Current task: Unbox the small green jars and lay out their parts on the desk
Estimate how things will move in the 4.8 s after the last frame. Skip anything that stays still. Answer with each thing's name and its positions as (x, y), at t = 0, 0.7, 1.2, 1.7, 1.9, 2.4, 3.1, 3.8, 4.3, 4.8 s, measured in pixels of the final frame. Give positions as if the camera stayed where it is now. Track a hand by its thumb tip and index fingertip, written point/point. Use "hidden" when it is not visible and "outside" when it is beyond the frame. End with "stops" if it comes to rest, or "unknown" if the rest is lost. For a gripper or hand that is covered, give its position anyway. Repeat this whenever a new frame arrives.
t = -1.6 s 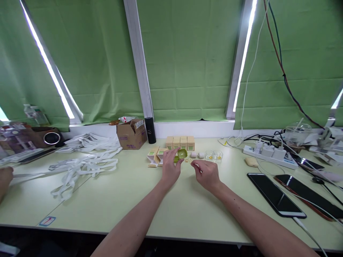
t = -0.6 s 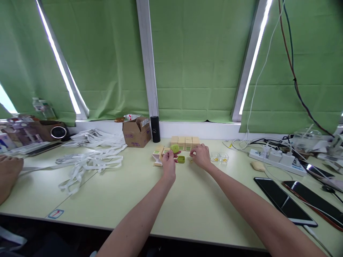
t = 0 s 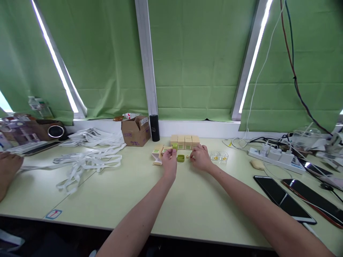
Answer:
left hand: (176, 147)/(175, 151) (177, 149)/(177, 152) (177, 149)/(177, 152) (178, 150)/(176, 152) (177, 151)/(176, 151) (175, 152)/(175, 151) (174, 152)/(176, 154) (173, 153)/(176, 155) stops
right hand: (193, 158)/(191, 159) (195, 159)/(193, 159) (195, 157)/(193, 156) (190, 156)/(188, 157) (190, 157)/(188, 155) (185, 157)/(184, 159) (190, 169)/(186, 166) (213, 154)/(209, 148) (201, 156)/(199, 152) (202, 157)/(198, 150)

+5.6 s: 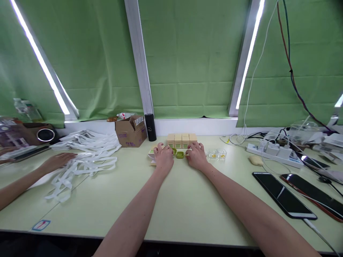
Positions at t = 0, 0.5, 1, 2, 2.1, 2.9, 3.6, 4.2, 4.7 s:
small tan carton with green label: (193, 139) (193, 139) (193, 139) (193, 139) (193, 139) (193, 139) (193, 141) (195, 141) (192, 167)
left hand: (169, 155)/(173, 157) (169, 156)/(173, 158) (170, 157)/(174, 157) (166, 156)/(172, 156) (167, 155)/(172, 156) (181, 164)/(180, 165) (184, 166)/(185, 167) (180, 159)/(182, 157) (185, 171)/(188, 157)
right hand: (189, 156)/(187, 155) (192, 155)/(189, 154) (194, 155)/(189, 155) (187, 163)/(185, 164) (187, 167)/(186, 168) (202, 146)/(199, 142) (197, 145)/(194, 140) (199, 139)/(200, 133) (197, 173)/(197, 160)

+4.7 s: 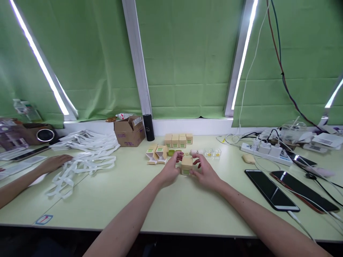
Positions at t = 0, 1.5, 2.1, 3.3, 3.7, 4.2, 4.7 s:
small tan carton with green label: (186, 165) (189, 160) (190, 158) (192, 163) (192, 161) stops
left hand: (181, 170)/(184, 156) (188, 168)/(185, 158) (185, 165)/(187, 162) (190, 169)/(192, 160) (188, 169)/(189, 158) (187, 169)/(192, 160) (187, 168)/(191, 153)
right hand: (192, 171)/(192, 159) (199, 161)/(198, 158) (197, 167)/(198, 153) (196, 166)/(198, 152) (202, 159)/(204, 150) (209, 155)/(209, 147) (205, 162)/(196, 156)

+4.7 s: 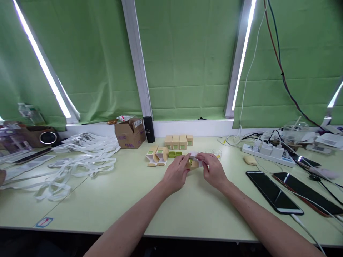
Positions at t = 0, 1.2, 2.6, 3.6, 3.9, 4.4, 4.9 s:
small tan carton with green label: (193, 161) (192, 164) (177, 150) (186, 151) stops
left hand: (187, 170)/(191, 154) (188, 169)/(197, 157) (173, 151)/(172, 147) (177, 153)/(178, 148) (186, 161)/(184, 150) stops
right hand: (205, 164)/(197, 157) (196, 162)/(197, 166) (192, 170)/(193, 173) (188, 152)/(186, 155) (191, 152)/(190, 155) (190, 156)/(189, 154) (189, 158)/(188, 155)

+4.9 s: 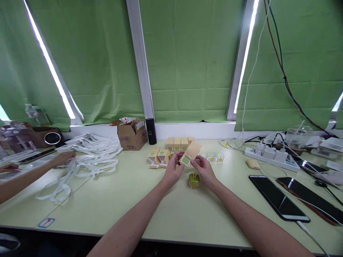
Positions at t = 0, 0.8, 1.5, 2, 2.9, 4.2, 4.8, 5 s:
small tan carton with green label: (190, 153) (190, 154) (191, 153) (190, 153) (192, 156) (193, 161) (161, 167) (159, 176)
left hand: (187, 163)/(185, 153) (185, 166)/(185, 153) (186, 167)/(186, 153) (184, 162)/(184, 153) (179, 156)/(184, 153) (179, 162)/(185, 164) (154, 166)/(150, 172) (151, 174)/(148, 180)
right hand: (191, 160)/(191, 157) (193, 158)/(192, 158) (195, 156)/(194, 160) (194, 155)/(193, 159) (195, 155)/(192, 160) (198, 160)/(198, 160) (199, 156)/(197, 160) (198, 156)/(196, 160)

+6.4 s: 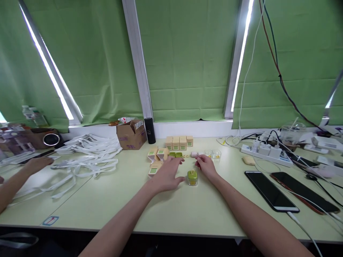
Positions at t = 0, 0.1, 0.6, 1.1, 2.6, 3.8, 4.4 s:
green square jar lid with gold ring: (192, 175) (192, 175) (189, 161) (186, 159) (187, 160) (185, 159) (176, 155)
clear glass jar base: (192, 182) (192, 182) (191, 165) (189, 162) (190, 163) (190, 159) (198, 153)
left hand: (184, 179)/(185, 164) (190, 186)/(193, 168) (191, 165)/(189, 161) (188, 159)/(187, 162) (186, 167)/(186, 157) (181, 159)/(180, 161) (174, 153)/(172, 155)
right hand: (196, 157)/(195, 160) (197, 157)/(195, 160) (196, 162)/(193, 161) (187, 166)/(189, 157) (189, 167)/(190, 156) (191, 164)/(192, 155) (198, 157)/(200, 148)

